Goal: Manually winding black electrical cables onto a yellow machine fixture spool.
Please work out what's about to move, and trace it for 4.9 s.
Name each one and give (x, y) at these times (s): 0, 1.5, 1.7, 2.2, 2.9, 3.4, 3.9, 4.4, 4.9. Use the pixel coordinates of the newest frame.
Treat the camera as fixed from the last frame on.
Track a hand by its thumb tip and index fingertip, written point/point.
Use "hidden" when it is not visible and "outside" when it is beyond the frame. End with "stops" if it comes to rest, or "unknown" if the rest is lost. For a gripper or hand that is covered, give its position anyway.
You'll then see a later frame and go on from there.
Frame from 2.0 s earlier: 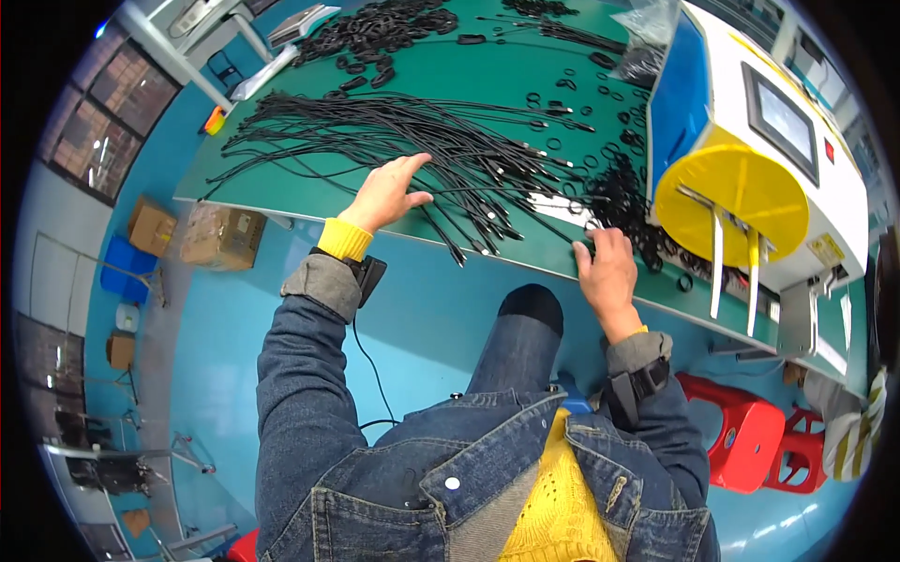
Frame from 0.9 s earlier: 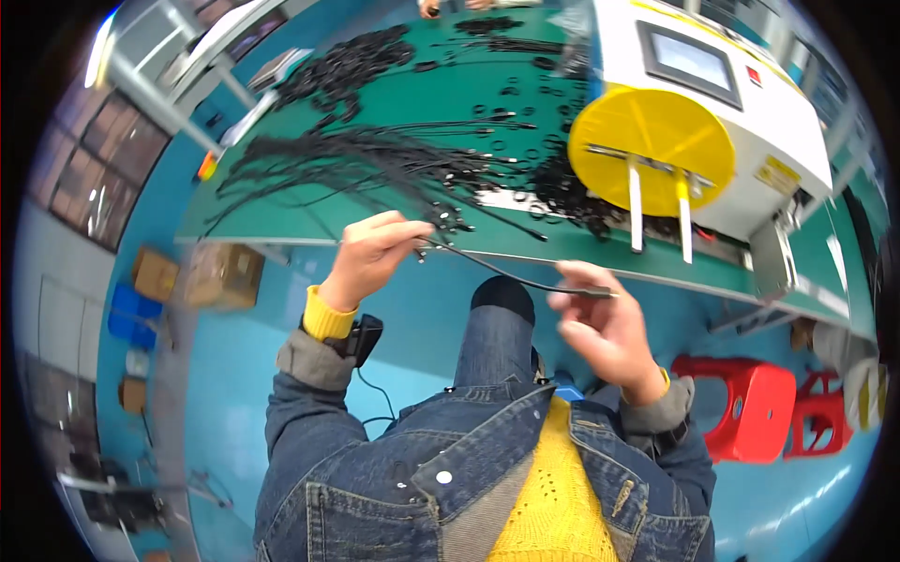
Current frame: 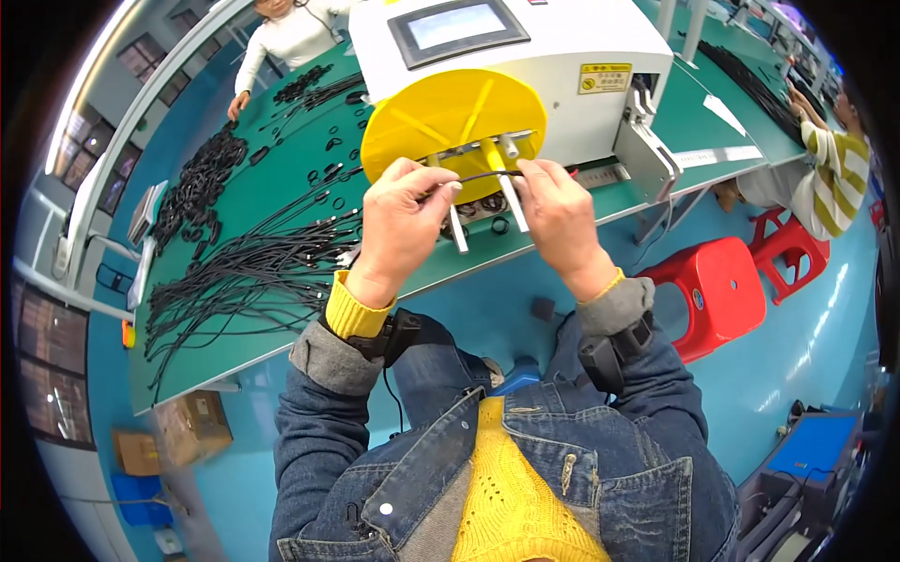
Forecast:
black cable: (485, 174) (467, 184) (471, 186) (480, 184) (487, 203) (504, 298) (488, 346) (490, 352) (461, 329)
left hand: (455, 191)/(455, 181) (432, 221)/(427, 196) (444, 220)/(439, 190) (467, 204)/(439, 164) (485, 213)/(471, 195) (504, 315)/(484, 301) (511, 363)/(510, 367) (506, 379)/(500, 377) (483, 343)/(480, 351)
right hand: (520, 181)/(522, 164) (540, 270)/(540, 271) (538, 268)/(538, 270) (490, 213)/(512, 181) (482, 213)/(506, 168) (505, 293)/(516, 271) (498, 339)/(501, 329) (486, 353)/(483, 340) (495, 302)/(489, 285)

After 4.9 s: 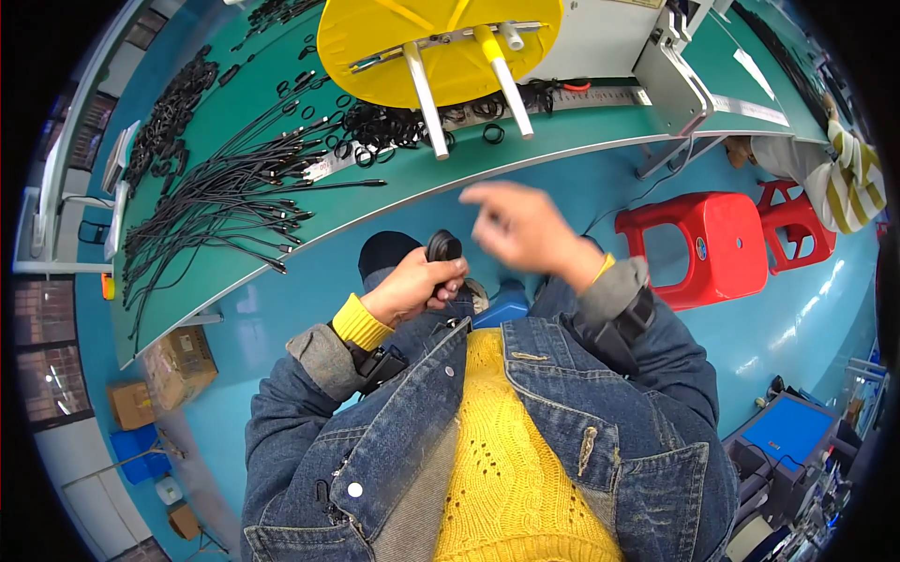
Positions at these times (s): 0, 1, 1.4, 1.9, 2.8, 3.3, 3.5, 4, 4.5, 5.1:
black cable: (443, 251) (472, 138) (473, 128) (429, 190) (473, 261) (478, 248) (457, 246) (325, 224) hidden hidden
black cable: hidden hidden hidden hidden hidden hidden hidden hidden (266, 246) (436, 223)
black rubber band: (494, 133) (531, 123) (540, 124) (469, 202) hidden hidden hidden hidden hidden hidden
left hand: (468, 268)/(464, 278) (476, 147)/(463, 136) (484, 143)/(473, 115) (460, 198)/(466, 193) (487, 277)/(488, 258) (487, 271)/(481, 237) (479, 259)/(473, 236) (348, 228)/(344, 239) (266, 234)/(263, 219) (374, 233)/(387, 212)
right hand: (484, 223)/(479, 202) (525, 115)/(522, 119) (546, 124)/(541, 129) (478, 202)/(474, 208) (480, 270)/(460, 234) (456, 252)/(470, 227) (432, 254)/(453, 233) (472, 266)/(488, 271) (484, 282)/(494, 282) (507, 238)/(505, 205)

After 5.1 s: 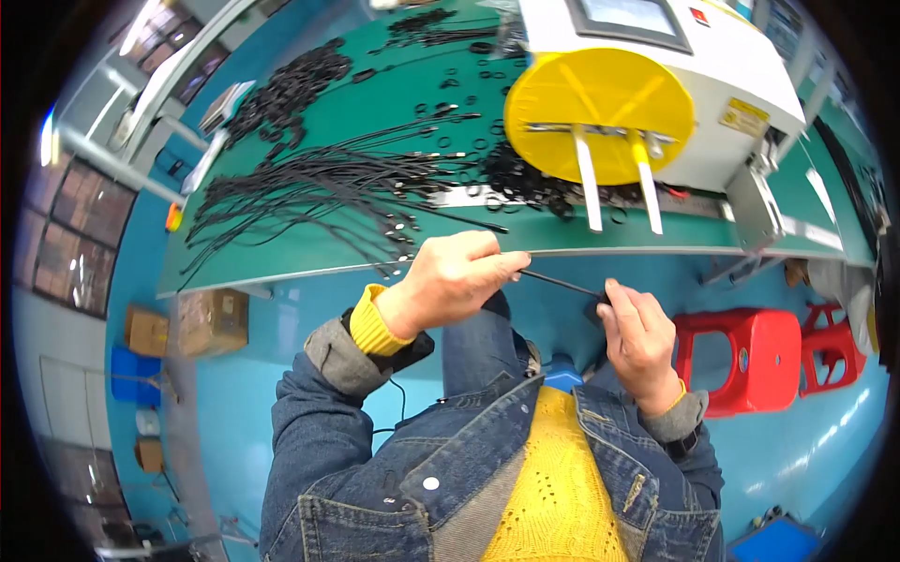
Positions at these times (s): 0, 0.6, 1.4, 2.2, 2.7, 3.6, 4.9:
black cable: (555, 281) (610, 140) (591, 143) (615, 168) (614, 178) (628, 191) (556, 354)
left hand: (500, 273)/(521, 259) (572, 147)/(572, 139) (550, 152)/(551, 134) (586, 193)/(594, 160) (602, 185)/(596, 134) (614, 209)/(604, 188) (563, 384)/(560, 375)
right hand: (603, 309)/(613, 282) (639, 173)/(646, 168) (638, 274)/(637, 274) (629, 280)/(628, 283) (614, 206)/(642, 179) (611, 202)/(643, 175) (565, 347)/(566, 332)

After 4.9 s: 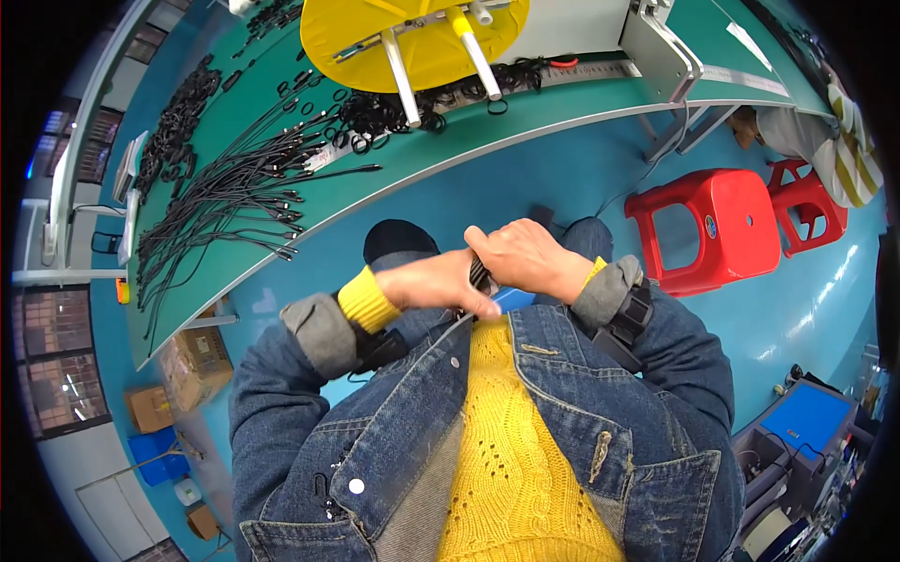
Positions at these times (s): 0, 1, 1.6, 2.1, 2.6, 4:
black cable: (480, 273) (443, 245) (421, 206) (423, 214) (437, 229) (453, 267)
black rubber band: (496, 105) (496, 105) (446, 204) (461, 216) (476, 219) hidden
left hand: (495, 303)/(491, 294) (464, 263)/(461, 269) (443, 209)/(446, 213) (448, 218)/(453, 220) (460, 236)/(464, 243) (433, 224)/(477, 250)
right hand: (488, 263)/(483, 247) (471, 219)/(464, 198) (448, 208)/(448, 222) (474, 207)/(467, 219) (480, 236)/(470, 239) (474, 239)/(472, 228)

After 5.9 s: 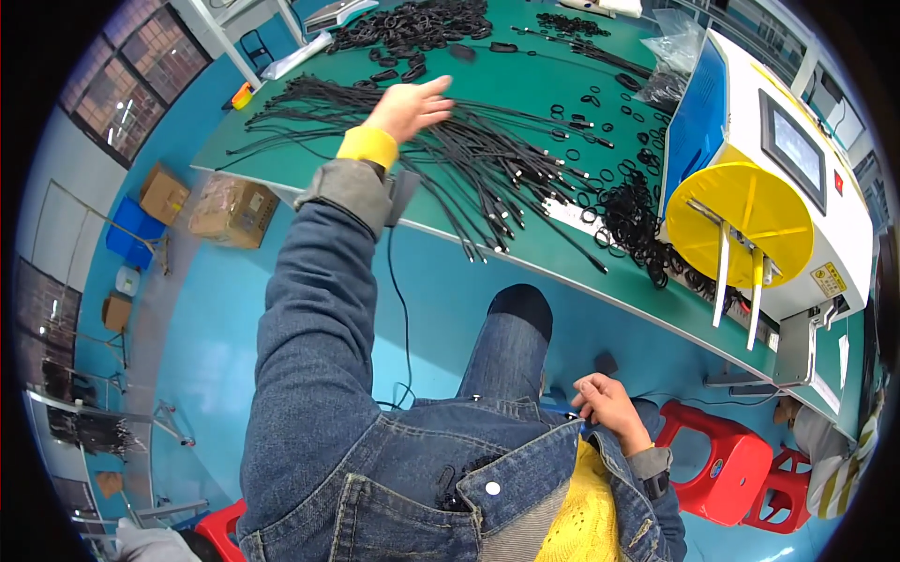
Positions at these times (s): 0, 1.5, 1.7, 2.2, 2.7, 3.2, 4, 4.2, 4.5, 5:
black cable: hidden (738, 283) (733, 255) (732, 237) (734, 242) (726, 273) (739, 291) (740, 290) (739, 290) (727, 286)
left hand: (445, 90)/(450, 93) (709, 274)/(712, 262) (708, 244)/(711, 234) (689, 237)/(695, 227) (698, 252)/(707, 234) (685, 288)/(699, 265) (731, 309)/(740, 283) (730, 309)/(745, 290) (726, 326)/(739, 315) (707, 369)/(717, 363)
right hand: (581, 385)/(576, 391) (748, 340)/(765, 329) (740, 292)/(749, 287) (726, 309)/(725, 314) (676, 389)/(673, 392) (654, 389)/(651, 393) (719, 318)/(722, 315) (719, 316)/(719, 317) (716, 323)/(710, 331) (693, 324)/(687, 326)

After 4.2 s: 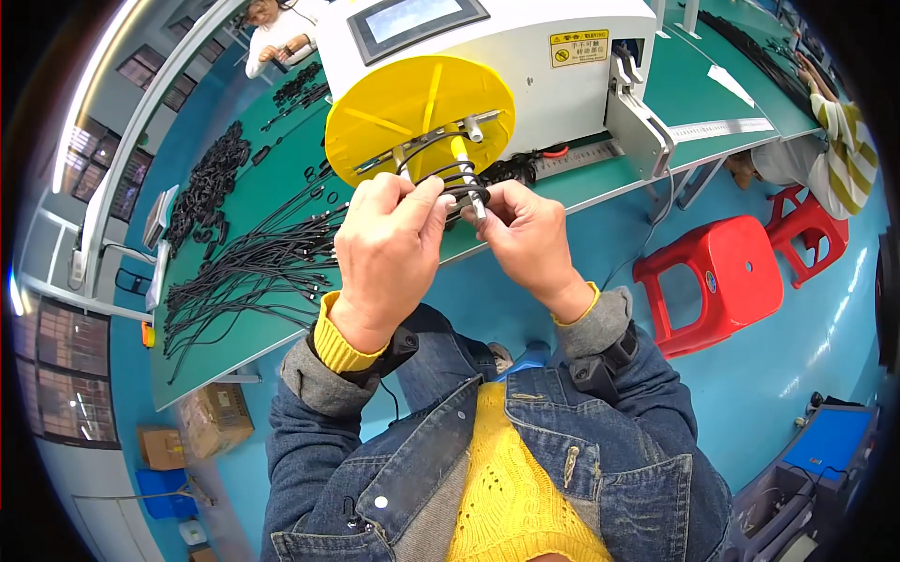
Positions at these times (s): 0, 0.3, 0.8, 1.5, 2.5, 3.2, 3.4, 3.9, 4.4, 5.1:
black cable: (450, 178) (445, 181) (441, 188) (446, 188) (450, 184) (460, 188) (464, 191) (473, 321) (482, 340) (480, 335)
left hand: (443, 207)/(434, 181) (451, 223)/(444, 206) (475, 270)/(473, 258) (423, 221)/(421, 206) (450, 211)/(406, 159) (457, 206)/(437, 188) (456, 213)/(434, 203) (471, 282)/(478, 291) (506, 352)/(496, 360) (503, 353)/(497, 364)
right hand: (466, 212)/(474, 210) (467, 220)/(476, 229) (462, 238)/(466, 243) (486, 217)/(482, 218) (481, 208)/(499, 189) (465, 215)/(473, 162) (465, 209)/(475, 174) (486, 300)/(486, 282) (493, 325)/(495, 314) (480, 332)/(481, 319)

